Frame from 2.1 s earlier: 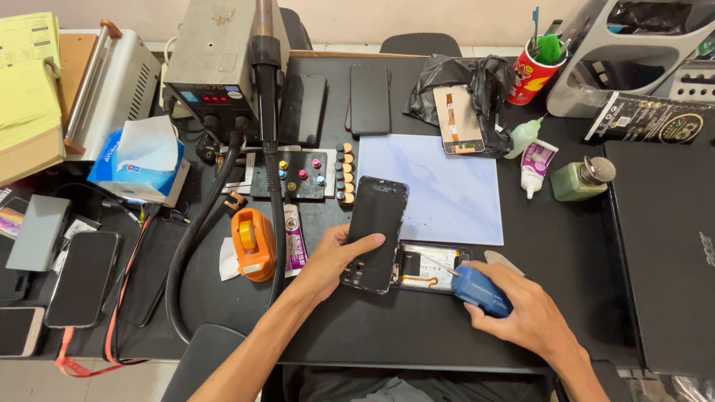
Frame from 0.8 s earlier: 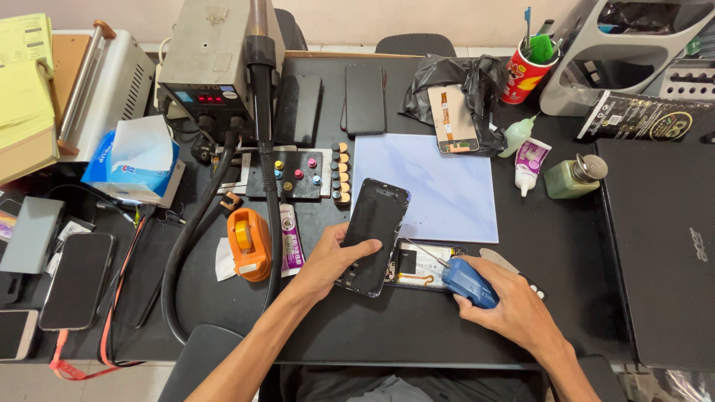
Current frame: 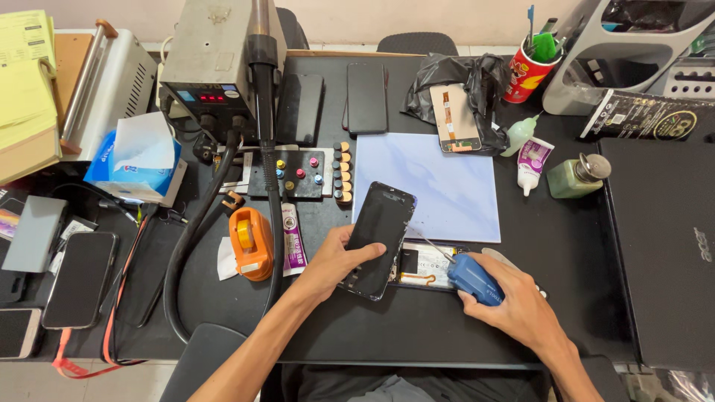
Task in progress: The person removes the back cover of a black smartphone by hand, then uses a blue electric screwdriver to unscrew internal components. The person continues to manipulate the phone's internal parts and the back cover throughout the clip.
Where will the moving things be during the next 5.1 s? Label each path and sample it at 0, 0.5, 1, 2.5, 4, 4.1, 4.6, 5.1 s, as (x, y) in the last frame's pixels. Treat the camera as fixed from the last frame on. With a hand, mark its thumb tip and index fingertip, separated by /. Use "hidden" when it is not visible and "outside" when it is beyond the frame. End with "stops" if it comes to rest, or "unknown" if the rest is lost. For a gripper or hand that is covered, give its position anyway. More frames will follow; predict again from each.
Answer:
black phone back cover: (377, 240) (381, 246) (374, 244) (358, 271) stops
right hand: (464, 296)/(470, 257) (468, 286)/(476, 250) (472, 286)/(478, 250) (462, 310)/(460, 261) (459, 304)/(460, 260) (458, 303)/(459, 259) (463, 291)/(472, 252) (463, 311)/(458, 265)

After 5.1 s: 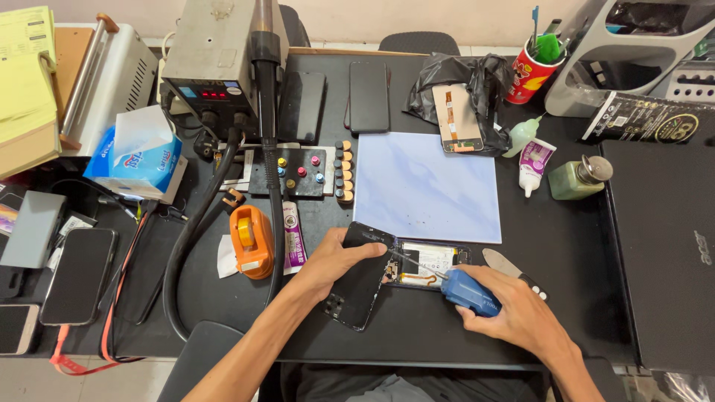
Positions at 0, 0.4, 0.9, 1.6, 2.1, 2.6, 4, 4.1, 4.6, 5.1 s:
black phone back cover: (359, 276) (359, 277) (359, 280) (387, 327) (388, 325) (432, 217) (341, 194) stops
blue electric screwdriver: (470, 293) (470, 288) (476, 278) (464, 315) (460, 316) (489, 281) (451, 291) (452, 291) (457, 292) (459, 291)
left hand: (382, 249)/(381, 249) (381, 249)/(381, 250) (383, 256)/(381, 258) (409, 297)/(412, 291) (416, 292)/(421, 289) (406, 264)/(421, 241) (369, 228)/(373, 235) stops
right hand: (463, 312)/(459, 266) (461, 308)/(461, 263) (464, 294)/(469, 257) (458, 315)/(435, 286) (453, 317)/(433, 286) (488, 267)/(467, 244) (441, 307)/(444, 265) (442, 306)/(444, 263) (446, 307)/(449, 267) (448, 307)/(452, 267)

